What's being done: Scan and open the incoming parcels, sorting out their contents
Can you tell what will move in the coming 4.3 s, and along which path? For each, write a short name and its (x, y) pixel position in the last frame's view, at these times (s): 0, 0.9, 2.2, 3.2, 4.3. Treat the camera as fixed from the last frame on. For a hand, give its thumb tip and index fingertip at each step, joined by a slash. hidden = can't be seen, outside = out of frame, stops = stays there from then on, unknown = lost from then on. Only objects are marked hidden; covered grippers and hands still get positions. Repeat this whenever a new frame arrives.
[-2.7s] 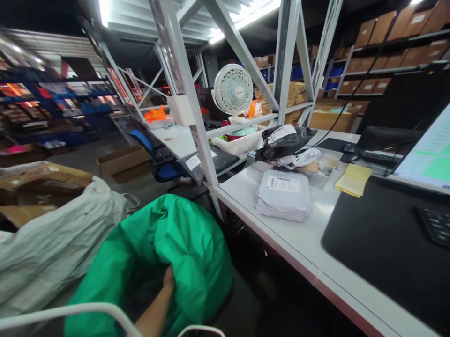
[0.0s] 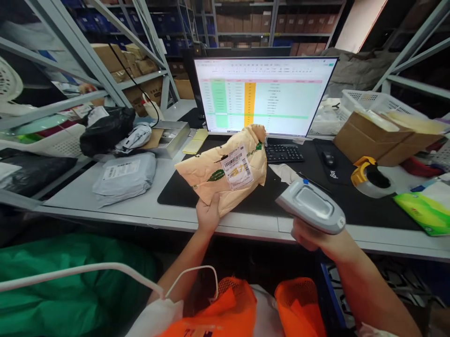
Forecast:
yellow Sbeauty mailer: (226, 171) (209, 193) (211, 195) (205, 199) (204, 196)
thin black cutting tool: hidden hidden (288, 185) (310, 198) (300, 204)
left hand: (219, 191)/(214, 187) (224, 216)/(222, 210) (182, 216)/(173, 206) (181, 219)/(176, 211) (213, 230)/(208, 225)

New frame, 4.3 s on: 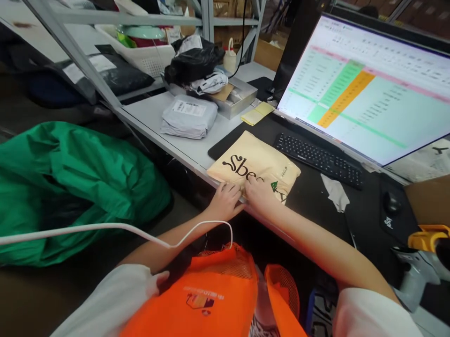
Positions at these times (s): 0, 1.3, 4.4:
yellow Sbeauty mailer: (255, 168) (256, 183) (322, 238)
left hand: (246, 202)/(241, 195) (253, 210)/(240, 209) (220, 182)/(212, 178)
right hand: (248, 188)/(249, 186) (250, 220)/(261, 213) (380, 273)/(377, 285)

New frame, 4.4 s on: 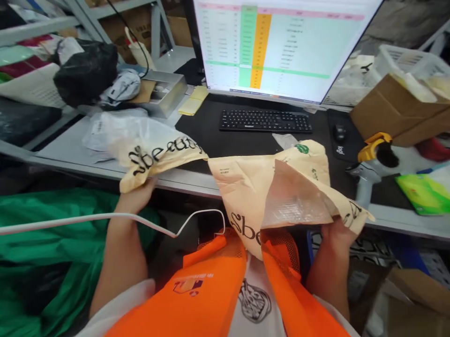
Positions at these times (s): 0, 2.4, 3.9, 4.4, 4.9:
white plastic pouch with yellow wrapper scrap: (137, 140) hidden (123, 146) (228, 181) (234, 172)
left hand: (168, 186)/(161, 187) outside/(424, 314) (88, 124)/(99, 128) (229, 168)/(235, 152) (215, 141)/(218, 139)

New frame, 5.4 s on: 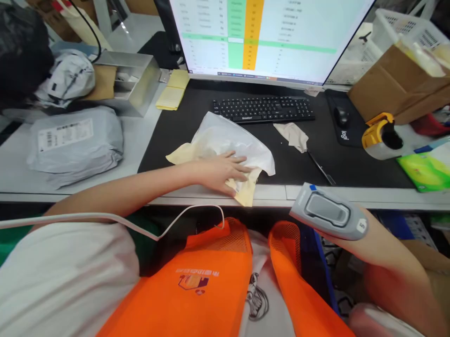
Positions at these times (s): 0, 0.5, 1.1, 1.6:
grey barcode scanner: (329, 212) (317, 211) (303, 211) (351, 156)
left hand: (239, 195)/(249, 185) (243, 197)/(252, 174) (242, 198)/(251, 174) (235, 209)/(250, 178)

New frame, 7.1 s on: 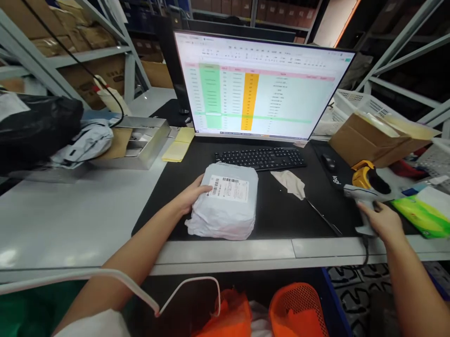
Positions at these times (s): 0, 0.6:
grey barcode scanner: (369, 197) (365, 206)
right hand: (359, 201)/(367, 206) (285, 164)/(286, 159)

